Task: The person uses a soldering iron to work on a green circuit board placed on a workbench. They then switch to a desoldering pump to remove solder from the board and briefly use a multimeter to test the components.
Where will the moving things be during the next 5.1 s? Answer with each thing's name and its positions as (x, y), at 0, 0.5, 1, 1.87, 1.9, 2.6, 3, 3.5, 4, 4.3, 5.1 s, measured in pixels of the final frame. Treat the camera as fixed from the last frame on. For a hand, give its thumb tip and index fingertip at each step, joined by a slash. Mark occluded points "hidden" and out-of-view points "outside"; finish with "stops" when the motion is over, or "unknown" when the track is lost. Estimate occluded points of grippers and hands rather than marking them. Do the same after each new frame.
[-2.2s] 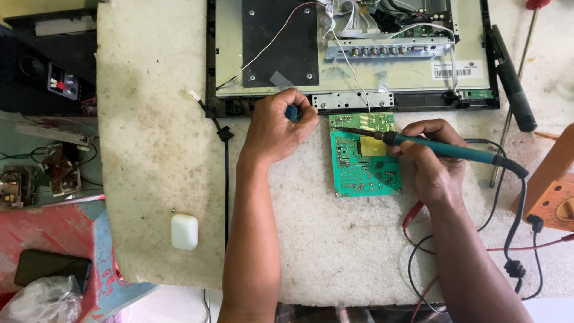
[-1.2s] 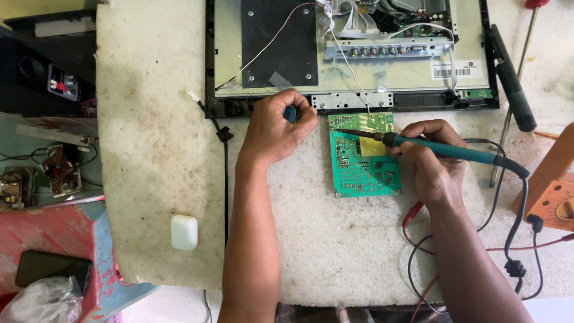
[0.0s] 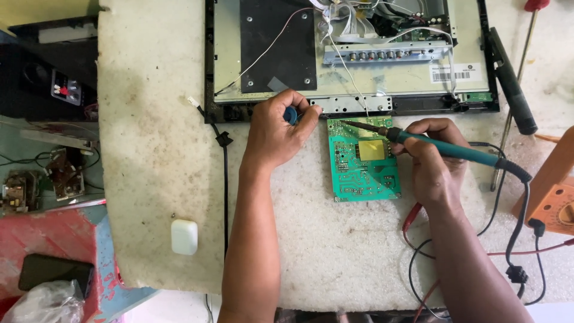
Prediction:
teal soldering iron: (434, 145) (430, 145) (430, 146) (430, 147) (430, 147) (431, 146) (430, 147) (432, 146) (432, 146) (431, 146) (423, 172)
right hand: (412, 141)/(411, 134) (408, 140)/(408, 135) (398, 139)/(401, 130) (399, 139)/(402, 131) (399, 139)/(402, 132) (405, 140)/(407, 133) (401, 141)/(403, 134) (404, 142)/(406, 133) (400, 143)/(403, 133) (408, 144)/(409, 137) (388, 157)/(397, 152)

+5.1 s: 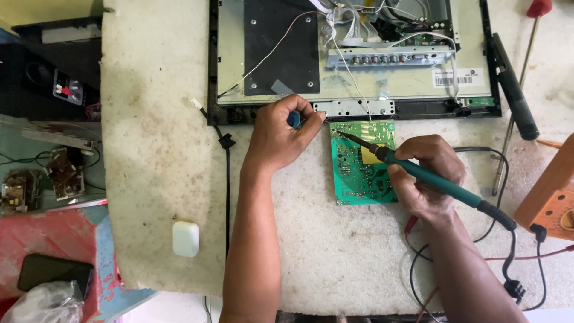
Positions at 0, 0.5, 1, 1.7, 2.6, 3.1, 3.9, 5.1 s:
teal soldering iron: (425, 176) (426, 176) (424, 176) (423, 174) (424, 173) (437, 150) (429, 155) (425, 157)
right hand: (391, 161)/(400, 155) (392, 161)/(401, 156) (391, 161)/(399, 156) (388, 158)/(398, 153) (389, 158)/(398, 151) (415, 145)/(415, 138) (407, 152)/(407, 143) (399, 151)/(402, 145)

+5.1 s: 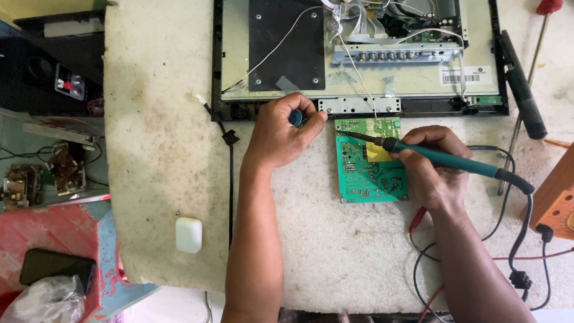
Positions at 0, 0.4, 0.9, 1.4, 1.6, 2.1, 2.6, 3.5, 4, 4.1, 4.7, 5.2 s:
teal soldering iron: (431, 155) (432, 154) (437, 155) (435, 155) (435, 155) (437, 156) (436, 156) (435, 157) (477, 125) stops
green circuit board: (371, 161) (371, 161) (371, 161) (371, 161) (371, 161) (371, 161) (371, 161) (371, 161) (371, 161) (371, 161) (372, 160) (376, 139)
blue solder wire spool: (296, 118) (296, 117) (296, 118) (298, 117) (298, 117) (298, 118) (299, 118) (298, 118) (306, 122) (308, 123) (317, 127) (315, 114)
left hand: (322, 115)/(310, 125) (322, 114)/(310, 125) (323, 115)/(312, 124) (325, 116)/(313, 124) (324, 116)/(313, 124) (324, 117)/(314, 126) (325, 117)/(315, 126) (325, 117)/(313, 126) (321, 100)/(320, 120) (322, 100)/(324, 126) (346, 135)/(328, 135) (347, 113)/(327, 109)
right hand: (405, 148)/(408, 143) (405, 148)/(407, 141) (412, 150)/(415, 143) (409, 149)/(413, 142) (409, 149)/(412, 144) (412, 150)/(415, 143) (410, 151)/(414, 144) (406, 151)/(410, 145) (493, 128)/(490, 124) stops

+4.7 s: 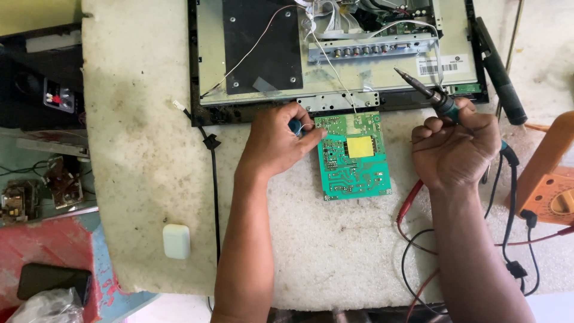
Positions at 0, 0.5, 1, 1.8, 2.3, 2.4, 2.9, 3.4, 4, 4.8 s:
teal soldering iron: (452, 113) (454, 112) (453, 111) (451, 113) (449, 112) (449, 112) (448, 111) (447, 111) (447, 112) (456, 126)
green circuit board: (352, 155) (351, 135) (349, 135) (348, 139) (347, 140) (348, 139) (348, 138) (347, 139) (348, 138) (360, 138)
blue solder wire spool: (295, 127) (289, 114) (287, 113) (289, 119) (290, 119) (290, 119) (290, 118) (289, 119) (292, 123) (294, 126)
left hand: (325, 132)/(306, 133) (321, 110)/(301, 108) (318, 110)/(307, 104) (316, 119)/(315, 101) (317, 119)/(315, 102) (316, 119)/(315, 101) (317, 119)/(314, 101) (317, 120)/(314, 102) (314, 122)/(313, 104) (317, 128)/(319, 108)
right hand: (465, 114)/(462, 108) (467, 117)/(463, 110) (467, 115)/(462, 109) (464, 116)/(461, 111) (461, 116)/(459, 109) (462, 115)/(458, 109) (462, 114)/(459, 107) (460, 114)/(457, 110) (461, 116)/(456, 110) (465, 128)/(461, 123)

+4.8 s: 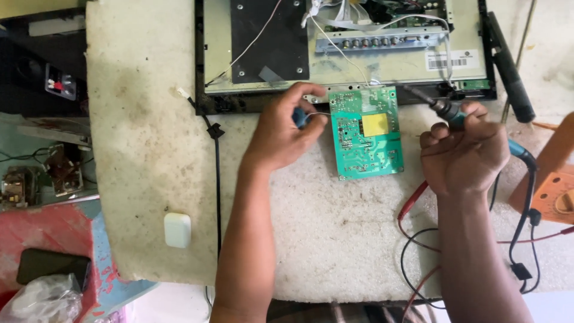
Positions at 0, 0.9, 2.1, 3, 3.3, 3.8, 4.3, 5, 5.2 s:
teal soldering iron: (465, 121) (465, 134) (445, 100) (467, 111) (468, 120) (469, 115) (471, 117) stops
blue solder wire spool: (300, 117) (288, 145) (310, 159) stops
black desoldering pump: (509, 71) (509, 71) outside (304, 191) (297, 173) (293, 92) (300, 107) (307, 108) (308, 106)
left hand: (323, 119)/(326, 99) (309, 149)/(302, 143) outside (319, 203)/(316, 167) (316, 170)/(319, 184) (316, 83)/(279, 42) (311, 105)/(318, 72) (300, 102)/(338, 89) (301, 102)/(320, 77)
right hand: (473, 123)/(469, 118) (453, 128)/(456, 118) (444, 99)/(448, 90) (470, 107)/(469, 99) (459, 118)/(460, 112) (464, 117)/(467, 110) (468, 115)/(471, 108) (472, 117)/(473, 109) (474, 116)/(474, 109)

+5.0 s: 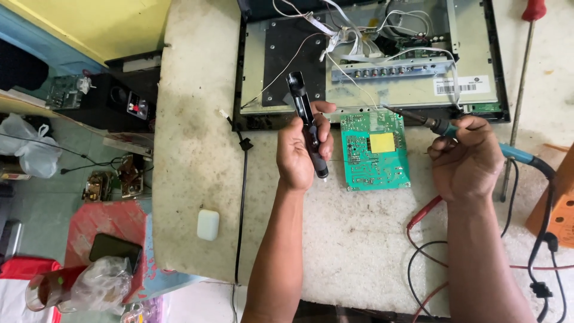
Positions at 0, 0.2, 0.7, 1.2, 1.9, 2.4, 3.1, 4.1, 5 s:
black desoldering pump: (309, 126) (312, 124) (303, 138) (311, 121) (290, 134) (303, 123) (297, 127) (306, 132) (301, 123)
left hand: (298, 120)/(332, 110) (303, 121)/(320, 101) (287, 113)/(317, 144) (300, 114)/(311, 90) (282, 121)/(294, 111) (310, 113)/(300, 89) (274, 105)/(291, 87) (289, 107)/(306, 106) (285, 102)/(286, 108)

